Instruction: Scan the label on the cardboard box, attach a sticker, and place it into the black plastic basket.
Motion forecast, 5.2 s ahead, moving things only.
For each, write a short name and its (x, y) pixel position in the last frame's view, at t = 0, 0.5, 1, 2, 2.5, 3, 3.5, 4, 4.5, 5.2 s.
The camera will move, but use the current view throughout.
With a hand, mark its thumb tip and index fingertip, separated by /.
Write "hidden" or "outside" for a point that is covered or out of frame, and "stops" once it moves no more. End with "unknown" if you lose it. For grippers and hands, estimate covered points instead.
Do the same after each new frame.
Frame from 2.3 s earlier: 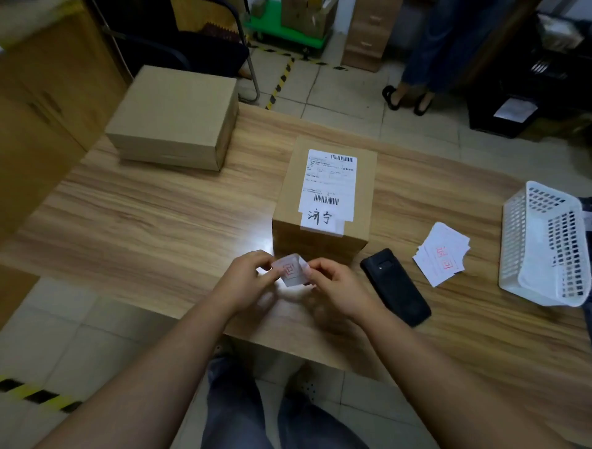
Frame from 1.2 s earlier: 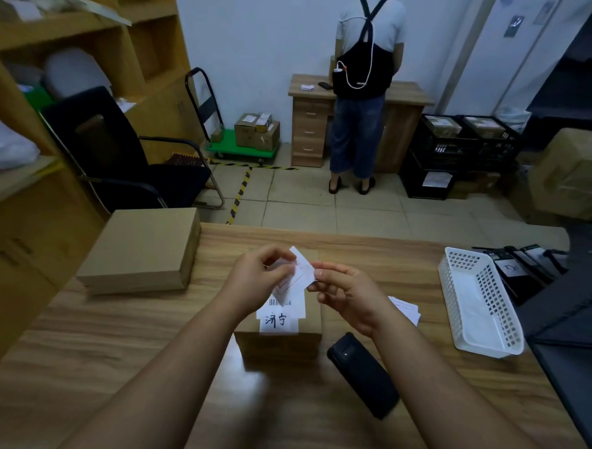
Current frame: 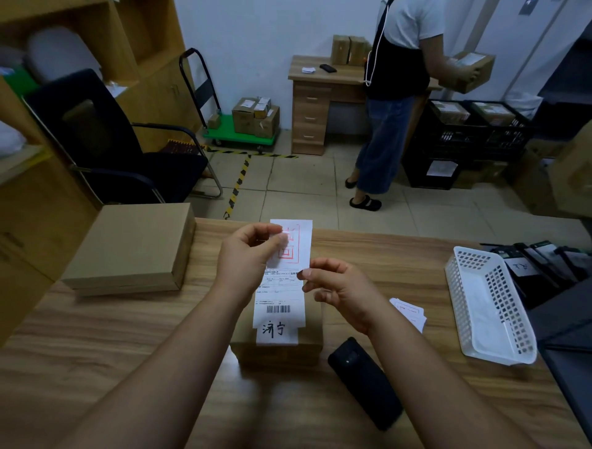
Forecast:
white sticker with red stamp: (290, 243) (301, 249) (305, 256) (303, 264) (299, 262) (288, 233) (307, 229) (372, 237) (492, 289) (471, 270)
left hand: (282, 236)/(280, 230) (281, 244)/(282, 234) (281, 251)/(275, 238) (300, 272)/(304, 256) (299, 269)/(304, 255) (285, 240)/(293, 225) (303, 239)/(309, 228) (360, 249)/(365, 248) (478, 276)/(484, 285) (450, 263)/(458, 268)
right hand: (302, 276)/(299, 268) (323, 265)/(324, 264) (313, 271)/(307, 269) (309, 270)/(304, 267) (302, 265)/(300, 267) (288, 235)/(287, 236) (307, 235)/(302, 239) (362, 248)/(361, 255) (509, 301)/(508, 308) (513, 320)/(503, 325)

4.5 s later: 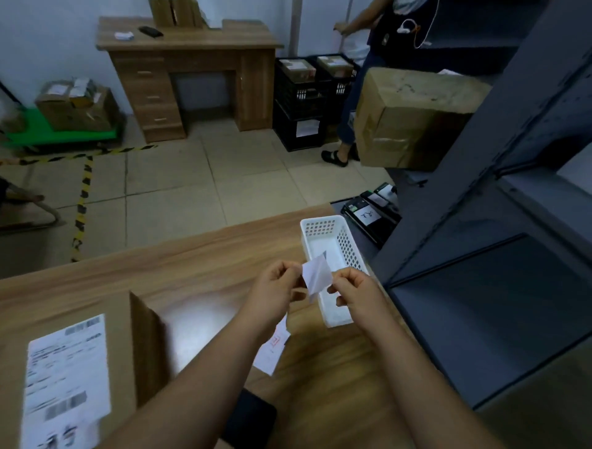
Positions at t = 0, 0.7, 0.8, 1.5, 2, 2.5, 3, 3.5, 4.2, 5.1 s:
cardboard box with handwritten tag: (79, 380) (79, 380) (79, 380) (79, 380) (79, 380) (79, 380) (79, 380) (79, 380) (79, 380) (70, 392)
white sticker with red stamp: (314, 275) (305, 252) (305, 253) (170, 307) (36, 416) (105, 417) (109, 418) (115, 414) (91, 423) (97, 422)
translucent sticker backing: (325, 279) (341, 275) (343, 273) hidden hidden hidden hidden hidden hidden hidden
left hand: (298, 267)/(303, 276) (284, 251)/(291, 255) (288, 256)/(295, 259) (156, 348)/(152, 326) outside (42, 445)/(40, 411) outside/(41, 409) outside/(44, 410) outside/(45, 412) outside
right hand: (334, 279)/(332, 289) (356, 281)/(349, 289) (358, 277)/(350, 283) (188, 309)/(189, 321) (60, 396)/(68, 384) (117, 397)/(124, 403) (114, 394)/(141, 380) (135, 404)/(130, 379) outside/(73, 442) outside/(97, 404)

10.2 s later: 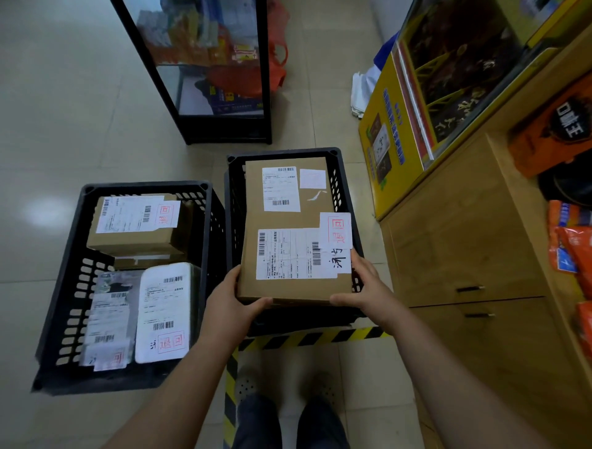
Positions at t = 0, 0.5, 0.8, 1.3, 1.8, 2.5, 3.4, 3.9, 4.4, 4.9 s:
cardboard box with handwritten tag: (296, 257) (299, 273) (298, 276) (298, 275) (311, 338) hidden hidden hidden hidden hidden
white sticker with red stamp: (337, 231) (330, 248) (324, 253) (326, 255) hidden hidden hidden hidden hidden hidden
left hand: (271, 300)/(242, 261) (275, 312)/(251, 282) (275, 313)/(254, 284) (277, 310)/(258, 281) (342, 288)/(340, 231) unknown
right hand: (329, 298)/(347, 245) (332, 310)/(342, 260) (328, 309)/(337, 269) (327, 307)/(336, 272) (390, 297)/(404, 264) unknown

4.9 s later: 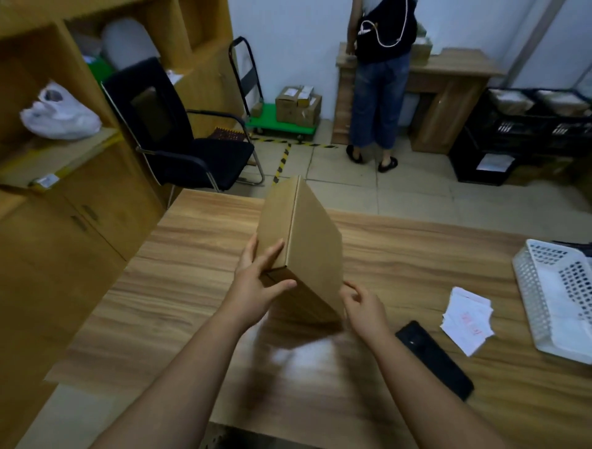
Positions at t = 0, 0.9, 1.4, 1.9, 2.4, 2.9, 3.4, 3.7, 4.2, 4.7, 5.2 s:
flat cardboard box: (301, 252) (301, 273) (323, 278) stops
black handheld scanner phone: (437, 360) (437, 360) (422, 358) (397, 303) (362, 305) (416, 332) (410, 358) stops
white sticker with red stamp: hidden hidden hidden hidden hidden hidden (475, 325) (476, 324) (483, 314) (347, 275) (307, 205)
left hand: (293, 283)/(284, 240) (302, 314)/(290, 291) (318, 311)/(315, 294) (318, 314)/(314, 293) (309, 321)/(305, 296) (357, 313)/(347, 288) (364, 312)/(354, 289) (365, 312)/(354, 289) (367, 313)/(354, 287) (331, 259)/(334, 267) (287, 194)/(291, 195)
right hand: (341, 288)/(343, 279) (371, 304)/(375, 293) (422, 377)/(430, 338) (402, 326)/(407, 288) (375, 324)/(367, 294) (421, 352)/(426, 320) (462, 325)/(476, 320) (473, 332)/(486, 328) (496, 313)/(490, 314) (357, 260)/(347, 255) (327, 228)/(322, 223)

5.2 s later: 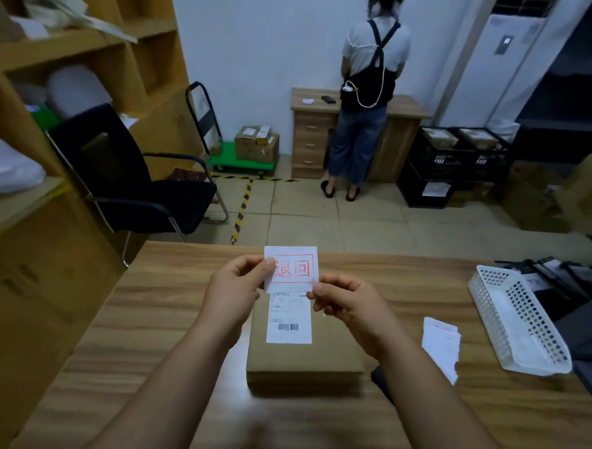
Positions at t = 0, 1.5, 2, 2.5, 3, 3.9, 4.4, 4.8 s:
white sticker with red stamp: (291, 269) (336, 259) (330, 251) (324, 247) (380, 272) (548, 313) (511, 288) (497, 287)
translucent sticker backing: hidden hidden hidden hidden hidden (556, 318) (541, 318) hidden
left hand: (270, 259)/(274, 259) (333, 273)/(335, 263) (327, 264)/(329, 254) (318, 264)/(322, 253) (363, 263)/(367, 271) (527, 299)/(534, 306) (492, 285)/(499, 290) (502, 309)/(500, 305)
right hand: (312, 289)/(306, 285) (334, 269)/(329, 275) (329, 263)/(323, 267) (318, 259)/(320, 267) (389, 284)/(394, 290) (564, 322)/(564, 320) (544, 323)/(546, 315) (501, 296)/(493, 298)

